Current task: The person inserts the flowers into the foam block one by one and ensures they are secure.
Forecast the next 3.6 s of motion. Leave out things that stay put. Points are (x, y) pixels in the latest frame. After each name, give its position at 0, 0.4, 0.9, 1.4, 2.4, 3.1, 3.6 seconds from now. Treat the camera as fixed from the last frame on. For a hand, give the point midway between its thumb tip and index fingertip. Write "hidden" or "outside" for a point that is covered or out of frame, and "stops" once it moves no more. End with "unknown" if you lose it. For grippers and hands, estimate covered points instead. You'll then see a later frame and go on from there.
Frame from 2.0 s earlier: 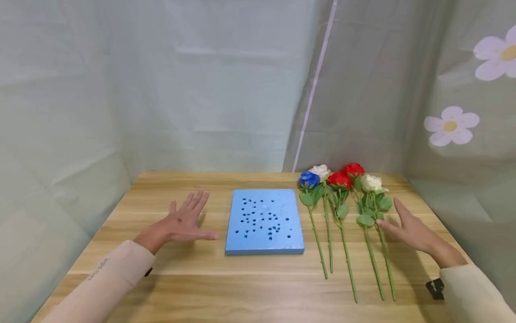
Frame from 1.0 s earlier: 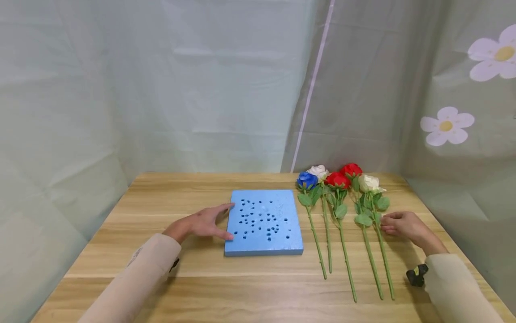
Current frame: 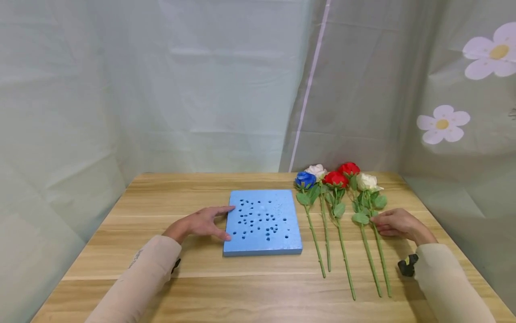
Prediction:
cream white rose: (373, 217) (372, 217) (375, 213) (379, 202) (363, 180) (355, 164) (342, 153)
right hand: (365, 222) (363, 223) (366, 218) (369, 210) (355, 189) (344, 174) (330, 166)

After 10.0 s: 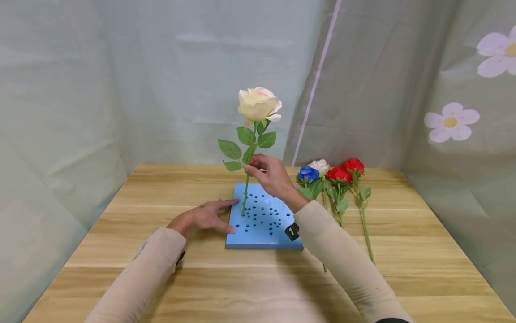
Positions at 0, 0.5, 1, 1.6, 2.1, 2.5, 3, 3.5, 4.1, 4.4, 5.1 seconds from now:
cream white rose: (253, 145) (253, 146) (254, 146) (251, 145) (254, 148) (253, 149) (259, 143) (241, 145) (256, 146) (252, 148) (251, 150)
right hand: (236, 166) (236, 167) (236, 166) (236, 168) (236, 170) (235, 170) (240, 165) (230, 169) (238, 169) (235, 180) (236, 196)

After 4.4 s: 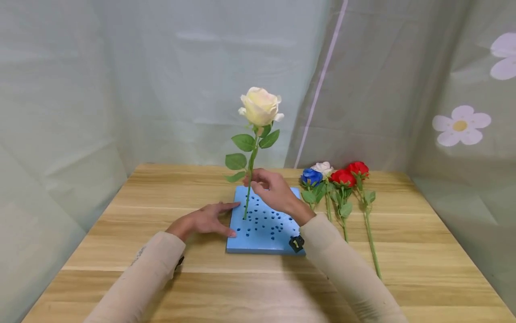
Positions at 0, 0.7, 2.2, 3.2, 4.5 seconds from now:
cream white rose: (255, 149) (254, 151) (245, 145) stops
right hand: (237, 182) (237, 198) (233, 189) (267, 182) (312, 186)

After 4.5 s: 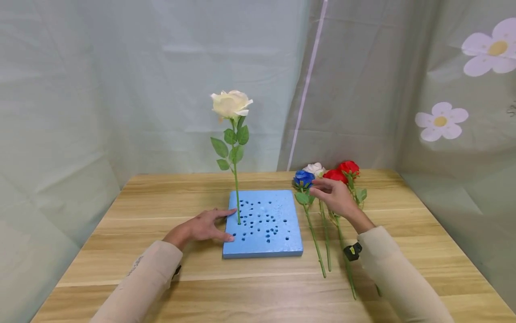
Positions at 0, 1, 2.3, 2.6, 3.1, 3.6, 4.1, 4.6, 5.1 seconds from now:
blue rose: (307, 214) (307, 214) (306, 212) (306, 213) (308, 209) (313, 202) (314, 195) (313, 189) (311, 183)
right hand: (303, 187) (311, 196) (299, 219) (299, 223) (302, 214) (305, 207) (304, 202) (304, 197) (302, 193)

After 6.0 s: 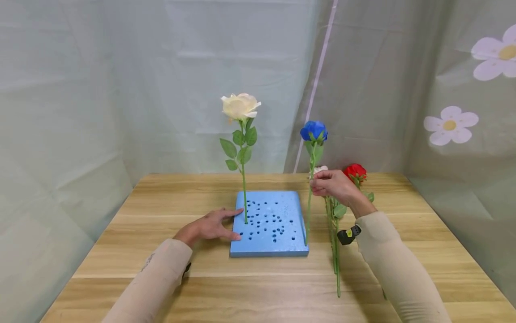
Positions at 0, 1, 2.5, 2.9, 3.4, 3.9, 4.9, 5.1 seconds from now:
blue rose: (312, 171) (303, 162) (283, 154) (278, 152) (272, 151) (268, 153) (264, 157) (263, 157)
right hand: (303, 183) (293, 176) (272, 170) (267, 169) (261, 169) (257, 170) (251, 177) (250, 178)

